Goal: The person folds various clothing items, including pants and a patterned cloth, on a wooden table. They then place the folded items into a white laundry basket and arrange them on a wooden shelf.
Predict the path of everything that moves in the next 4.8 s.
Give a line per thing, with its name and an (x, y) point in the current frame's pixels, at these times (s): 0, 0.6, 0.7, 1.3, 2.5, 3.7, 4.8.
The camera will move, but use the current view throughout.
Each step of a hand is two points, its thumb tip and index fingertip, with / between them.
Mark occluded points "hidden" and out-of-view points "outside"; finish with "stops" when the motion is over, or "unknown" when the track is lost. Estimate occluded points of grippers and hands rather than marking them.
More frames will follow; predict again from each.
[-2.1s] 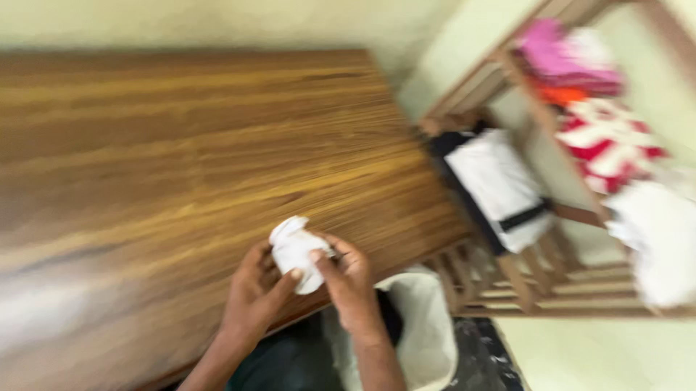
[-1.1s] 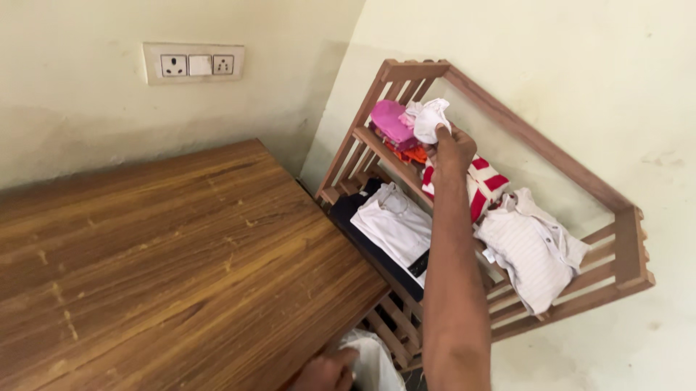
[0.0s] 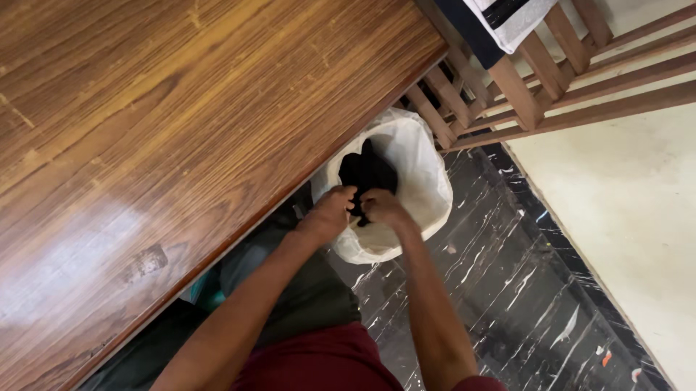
small cream cloth: hidden hidden hidden (353, 207) (5, 301) (64, 260) (389, 62)
left hand: (349, 211)/(356, 190) (342, 212)/(354, 194) (342, 211)/(353, 194) (346, 206)/(352, 189) (53, 336)/outside (39, 275)/(67, 241) (347, 131)/(353, 100)
right hand: (365, 207)/(362, 201) (351, 235)/(351, 232) (351, 235)/(351, 232) (355, 205)/(358, 201) (32, 335)/(6, 276) (65, 258)/(69, 229) (406, 62)/(404, 36)

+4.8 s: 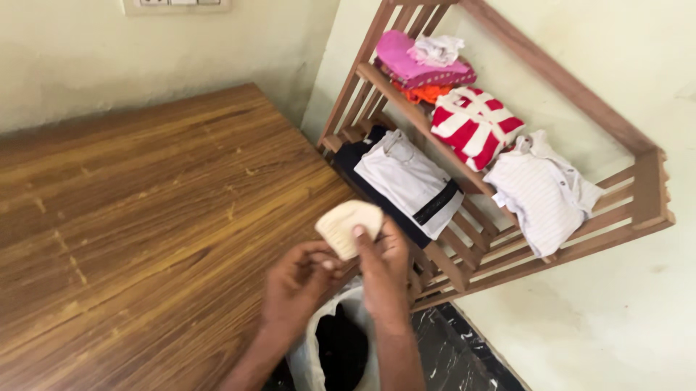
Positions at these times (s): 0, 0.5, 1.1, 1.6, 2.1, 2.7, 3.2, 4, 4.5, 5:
small cream cloth: (349, 227) (445, 99) (439, 54) hidden hidden hidden hidden hidden hidden hidden
black pants: (340, 350) (340, 350) (340, 350) (340, 350) (340, 350) (340, 350) (360, 295) (375, 272) (370, 284) (326, 257)
left hand: (330, 265)/(332, 247) (448, 178)/(444, 127) (444, 190)/(453, 158) (383, 311)/(396, 301) (329, 351)/(337, 343) (329, 344)/(338, 335) (328, 344)/(335, 335) (365, 371)/(342, 294) (362, 335)/(356, 306) (315, 302)/(311, 274)
right hand: (357, 227)/(356, 215) (451, 103)/(456, 94) (448, 68)/(464, 64) (408, 249)/(405, 248) (324, 370)/(324, 371) (335, 351)/(343, 346) (361, 347)/(371, 343) (389, 307)/(382, 298) (408, 301)/(408, 277) (334, 331)/(352, 302)

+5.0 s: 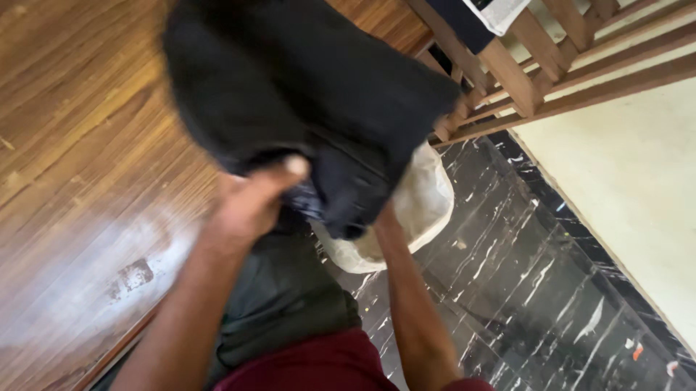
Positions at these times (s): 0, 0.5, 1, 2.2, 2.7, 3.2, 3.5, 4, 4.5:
black pants: (310, 103) (196, 109) (134, 122) outside outside outside outside outside outside
left hand: (294, 174)/(287, 132) (119, 136)/(127, 95) (151, 151)/(174, 128) outside outside outside outside outside outside
right hand: (342, 188)/(363, 156) (310, 203)/(319, 166) (332, 185)/(330, 169) (154, 15)/outside (45, 90)/outside (116, 18)/outside (203, 60)/(158, 15) (225, 55)/(238, 40) (290, 77)/(264, 65)

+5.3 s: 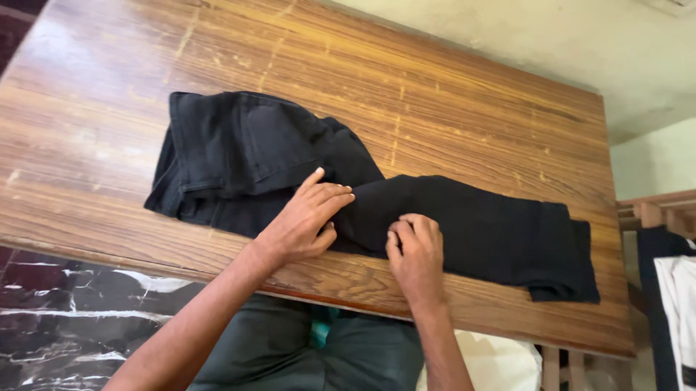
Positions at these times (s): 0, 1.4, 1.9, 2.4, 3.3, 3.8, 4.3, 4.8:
black pants: (348, 195) (311, 159) (331, 183) (337, 194) (351, 201) (330, 204) (324, 206) (336, 192)
left hand: (328, 223)/(349, 195) (295, 197)/(290, 189) (264, 172)/(254, 147) (235, 165)/(219, 128) (199, 174)/(166, 151) (227, 183)/(222, 156) (222, 179)/(209, 149) (214, 181)/(203, 162)
right hand: (386, 235)/(392, 224) (309, 203)/(319, 159) (363, 202)/(361, 190) (363, 234)/(361, 227) (403, 250)/(412, 240) (518, 259)/(533, 250) (557, 265)/(590, 278) (680, 262)/outside

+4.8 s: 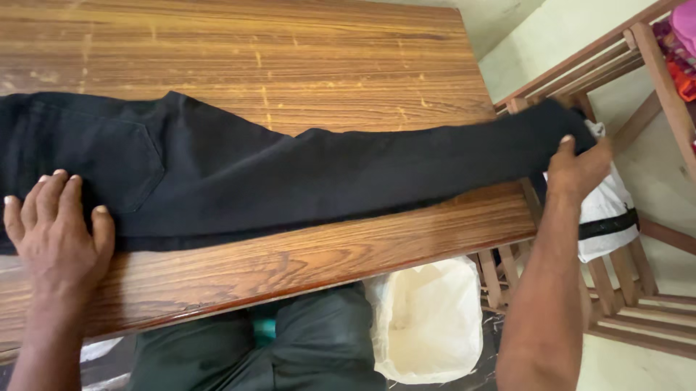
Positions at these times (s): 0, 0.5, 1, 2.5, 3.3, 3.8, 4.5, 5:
black pants: (239, 179) (258, 184) (267, 173) (221, 181) (271, 177) (246, 185) (198, 194) (202, 195)
left hand: (97, 212)/(74, 195) (85, 187)/(65, 172) (72, 106)/(32, 85) outside (24, 251)/outside unknown
right hand: (568, 140)/(594, 137) (423, 186)/(430, 170) (356, 170)/(360, 155) (289, 196)/(281, 191) (394, 222)/(406, 181) (482, 213)/(496, 186) (494, 202)/(507, 177) (496, 196)/(501, 175)

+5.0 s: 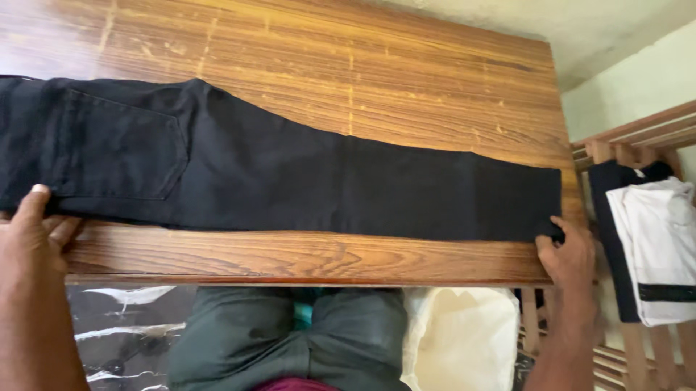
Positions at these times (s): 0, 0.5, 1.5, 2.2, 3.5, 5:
black pants: (272, 174) (266, 174) (309, 182) (218, 155) (292, 163) (314, 171)
left hand: (39, 192)/(23, 191) (182, 206)/(184, 181) (352, 239)/(352, 175) (158, 174)/(141, 168) (254, 173)/(249, 149) (265, 160)/(256, 129)
right hand: (546, 235)/(555, 216) (541, 218)/(553, 219) outside (331, 182)/(345, 159) (305, 239)/(298, 218) (453, 213)/(472, 215)

